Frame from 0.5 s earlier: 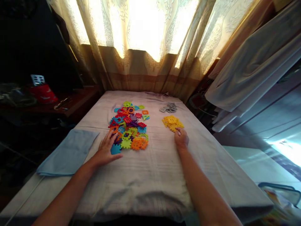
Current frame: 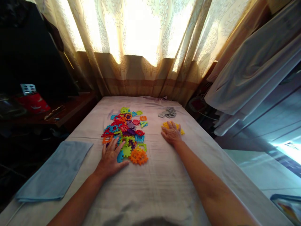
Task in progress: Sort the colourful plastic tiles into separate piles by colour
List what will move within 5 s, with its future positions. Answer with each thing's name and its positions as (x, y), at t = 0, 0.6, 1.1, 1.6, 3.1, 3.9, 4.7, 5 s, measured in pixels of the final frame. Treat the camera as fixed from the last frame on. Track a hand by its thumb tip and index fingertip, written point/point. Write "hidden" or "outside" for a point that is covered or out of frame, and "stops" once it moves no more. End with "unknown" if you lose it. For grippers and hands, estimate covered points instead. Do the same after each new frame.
bunch of yellow tiles: (174, 128) (185, 123) stops
solid blue tile: (119, 156) (118, 158) (118, 159) (118, 157) hidden (121, 154) (121, 157) (127, 159)
left hand: (126, 159)/(124, 142) (123, 158)/(124, 142) (123, 157)/(124, 143) (123, 156)/(123, 141) (129, 162)/(132, 156) (114, 159)/(115, 153) (120, 163)/(117, 153) (125, 166)/(124, 155)
right hand: (162, 132)/(162, 127) (175, 120)/(175, 119) (171, 121)/(172, 122) (161, 115)/(164, 114) (137, 158)/(139, 147) (144, 154)/(138, 149) (147, 152)/(142, 150) (145, 154)/(141, 149)

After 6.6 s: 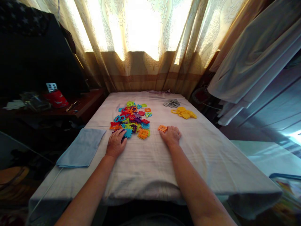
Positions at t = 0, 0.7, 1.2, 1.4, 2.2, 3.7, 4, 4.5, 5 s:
orange window tile: (143, 134) (143, 134) (143, 134) (144, 134) (147, 131) (162, 122) stops
solid blue tile: (128, 134) (128, 134) hidden hidden hidden hidden hidden hidden (115, 135)
left hand: (125, 138)/(126, 131) (125, 138)/(126, 131) (136, 141)/(139, 136) (143, 140)/(144, 130) (148, 134)/(147, 127) (134, 128)/(135, 123) (127, 125)/(128, 122) (124, 125)/(126, 123) (135, 130)/(131, 122)
right hand: (161, 130)/(166, 128) (164, 129)/(167, 126) (178, 123)/(178, 123) (179, 118)/(180, 121) (178, 114)/(181, 119) (176, 115)/(179, 120) stops

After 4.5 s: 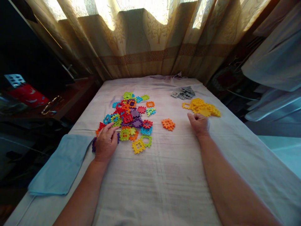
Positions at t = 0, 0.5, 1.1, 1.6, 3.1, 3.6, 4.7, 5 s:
orange arch tile: hidden (133, 132) (133, 128) (166, 126) (168, 129) stops
orange toothed tile: hidden hidden hidden hidden (134, 134) (131, 132) (171, 125) (172, 125)
left hand: (115, 131)/(119, 126) (131, 136)/(126, 125) (138, 134)/(131, 119) (170, 132)/(167, 119) (132, 140)/(132, 137) (128, 132)/(129, 132) (166, 126)/(167, 121) (148, 129)/(150, 128)

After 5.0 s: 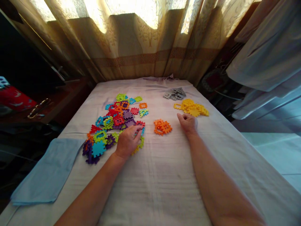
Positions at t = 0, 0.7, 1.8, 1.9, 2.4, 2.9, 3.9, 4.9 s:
orange toothed tile: hidden hidden hidden (138, 113) (157, 123) stops
orange toothed tile: hidden hidden hidden hidden (120, 106) (119, 108) (118, 104) (166, 120)
left hand: (140, 131)/(142, 130) (125, 129)/(122, 132) (132, 113)/(131, 111) (140, 113)/(140, 112) (154, 121)/(155, 121) (122, 111)/(118, 106) (121, 111)/(123, 108) (166, 123)/(164, 118)

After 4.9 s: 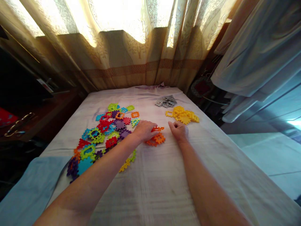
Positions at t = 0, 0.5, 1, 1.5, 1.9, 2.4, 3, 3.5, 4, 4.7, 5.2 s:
orange frame tile: (120, 116) (121, 116) (122, 116) (147, 119) (154, 128) (154, 130) (154, 130) (154, 130) hidden hidden hidden
orange square frame tile: (135, 115) (135, 115) (135, 115) (135, 115) (135, 115) (136, 114) (135, 114) (142, 115) (154, 130) stops
solid blue tile: (85, 165) (85, 165) (85, 165) (85, 165) (85, 165) (85, 165) (85, 165) (85, 165) (85, 165) (98, 159) (107, 155)
left hand: (158, 133)/(157, 127) (124, 117)/(123, 116) (124, 117)/(122, 118) (148, 125)/(147, 124) (156, 131)/(154, 128) (132, 117)/(134, 117) (133, 117)/(133, 117) (141, 119)/(140, 119) (150, 141)/(150, 138) (111, 158)/(108, 147) (99, 153)/(95, 144)
right hand: (169, 121)/(174, 130) (169, 121)/(174, 129) (169, 121)/(173, 130) (169, 121)/(174, 129) (169, 121)/(174, 129) (169, 121)/(174, 129) (169, 122)/(174, 129) (169, 121)/(174, 129) (169, 122)/(174, 130) (170, 124)/(175, 131) (171, 128)/(176, 135)

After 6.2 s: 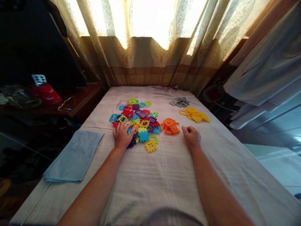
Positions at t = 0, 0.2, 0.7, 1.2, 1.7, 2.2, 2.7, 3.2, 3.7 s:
orange window tile: (135, 127) (135, 127) (133, 125) (147, 131) (159, 132) (175, 126) stops
left hand: (133, 129)/(131, 126) (133, 130)/(132, 127) (129, 127)/(128, 126) (141, 132)/(141, 132) (151, 136)/(154, 133) (160, 140)/(159, 132) (149, 138)/(150, 132) (116, 130)/(119, 128) (115, 130)/(116, 127)
right hand: (182, 125)/(184, 132) (181, 125)/(185, 133) (181, 125)/(184, 133) (167, 130)/(165, 134) (163, 130)/(162, 129) (180, 126)/(180, 125) stops

